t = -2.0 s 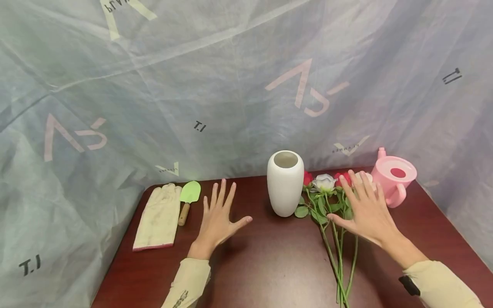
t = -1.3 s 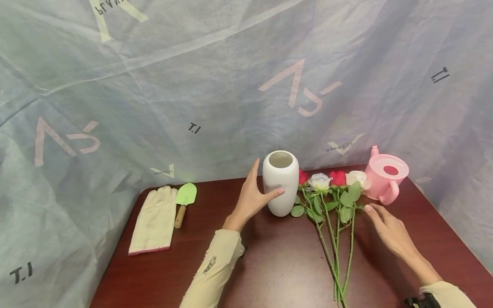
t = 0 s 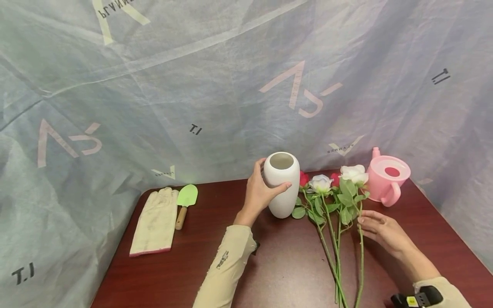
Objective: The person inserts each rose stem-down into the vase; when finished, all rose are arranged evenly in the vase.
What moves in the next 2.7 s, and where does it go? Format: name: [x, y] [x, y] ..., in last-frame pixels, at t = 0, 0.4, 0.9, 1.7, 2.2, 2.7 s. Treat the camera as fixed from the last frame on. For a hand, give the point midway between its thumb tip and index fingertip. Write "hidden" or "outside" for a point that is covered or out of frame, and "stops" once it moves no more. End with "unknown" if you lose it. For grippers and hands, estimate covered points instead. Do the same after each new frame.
cream white rose: [360, 214] [363, 208] [364, 198] [396, 156] [394, 143] [387, 128]
right hand: [363, 218] [367, 211] [371, 197] [392, 160] [388, 140] [370, 129]

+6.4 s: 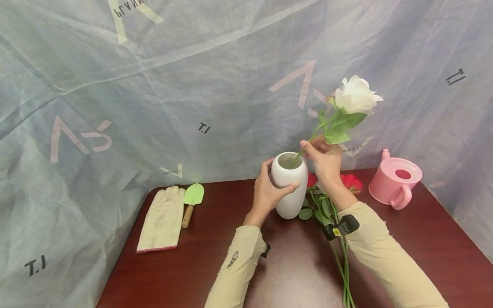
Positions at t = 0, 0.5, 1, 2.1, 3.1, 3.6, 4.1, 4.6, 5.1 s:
cream white rose: [327, 127] [319, 129] [313, 140] stops
red rose: [349, 187] [349, 187] [349, 187] [349, 187] [349, 187] [364, 221] [372, 215] [376, 212] [370, 206]
right hand: [308, 144] [303, 148] [302, 153] [367, 218] [352, 233] [364, 232] [372, 227] [381, 221] [373, 216]

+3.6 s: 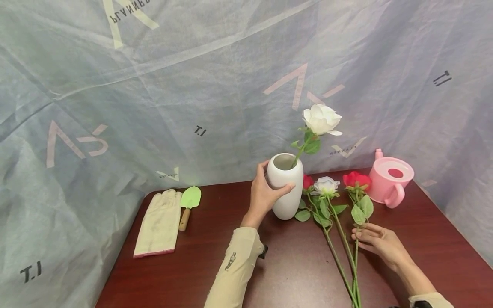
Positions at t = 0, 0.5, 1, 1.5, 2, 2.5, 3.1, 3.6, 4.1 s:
red rose: [357, 219] [365, 213] [369, 210] [362, 205] [368, 190] [390, 163] [400, 142] [396, 128] [383, 125]
right hand: [359, 230] [367, 225] [374, 220] [367, 215] [367, 194] [382, 172] [380, 147] [369, 134] [349, 135]

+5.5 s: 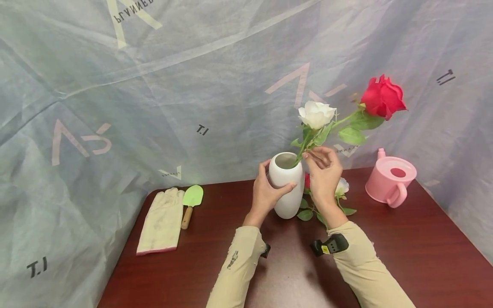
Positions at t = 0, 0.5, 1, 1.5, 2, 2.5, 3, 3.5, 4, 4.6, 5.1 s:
red rose: [344, 121] [337, 120] [319, 131] [313, 147] stops
pale lavender-white rose: [341, 197] [341, 197] [341, 197] [341, 197] [341, 197] [341, 197] [341, 197] [348, 222] [349, 221] [350, 211] [353, 200]
right hand: [311, 151] [307, 152] [302, 154] [311, 180] [330, 172] [359, 195] [356, 219] [353, 224] [354, 221] [353, 210] [360, 197]

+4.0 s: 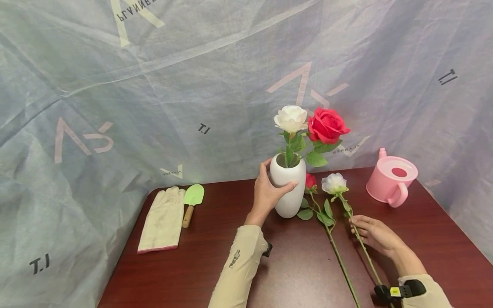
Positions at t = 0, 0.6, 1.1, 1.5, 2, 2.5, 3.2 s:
pale lavender-white rose: [350, 219] [352, 210] [356, 198] [361, 180] [399, 157] [407, 154] [399, 148]
right hand: [355, 221] [354, 209] [361, 196] [364, 182] [390, 162] [406, 154] [377, 147]

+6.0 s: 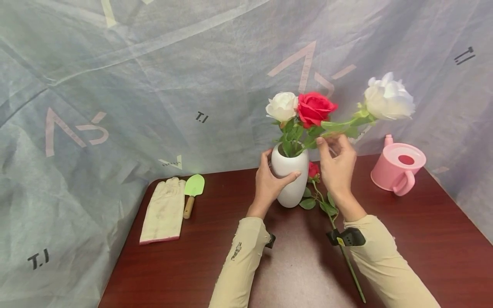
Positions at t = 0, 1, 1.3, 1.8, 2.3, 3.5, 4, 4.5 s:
pale lavender-white rose: [348, 125] [325, 126] [319, 126] [329, 127] stops
right hand: [322, 138] [305, 147] [303, 146] [322, 150] [344, 178] [337, 223] [337, 223] [338, 219]

